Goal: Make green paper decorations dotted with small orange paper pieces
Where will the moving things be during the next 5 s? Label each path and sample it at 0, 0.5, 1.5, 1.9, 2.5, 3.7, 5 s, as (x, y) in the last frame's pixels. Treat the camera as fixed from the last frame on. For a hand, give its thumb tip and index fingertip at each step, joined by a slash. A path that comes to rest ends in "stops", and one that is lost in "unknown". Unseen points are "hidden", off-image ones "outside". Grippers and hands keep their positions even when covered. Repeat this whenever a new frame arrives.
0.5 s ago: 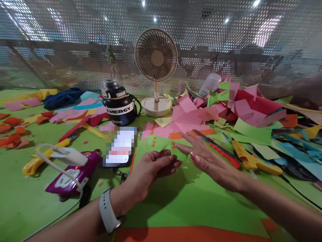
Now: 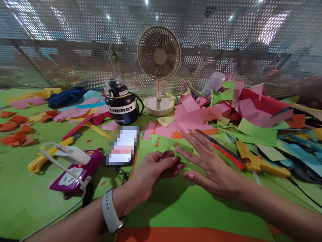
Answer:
green paper decoration with orange dots: (167, 146) (167, 146) (174, 149) (174, 149) (175, 149) (177, 147) (178, 150)
small orange paper dot: (177, 144) (176, 145) (182, 150) (182, 150) (184, 149) (184, 148) (185, 152)
left hand: (181, 159)/(180, 156) (182, 159)/(180, 157) (186, 164)/(184, 162) (186, 164)/(183, 163) (184, 163)/(181, 159) (186, 166)/(180, 157) (191, 172)/(183, 167)
right hand: (184, 177)/(175, 150) (182, 179)/(175, 151) (189, 157)/(184, 139) (189, 157)/(185, 140) (189, 156)/(185, 139) (190, 155)/(184, 142) (193, 151)/(183, 141)

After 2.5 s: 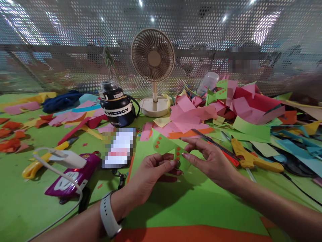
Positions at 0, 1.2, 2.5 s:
left hand: (179, 162)/(177, 159) (181, 165)/(176, 156) (185, 170)/(178, 167)

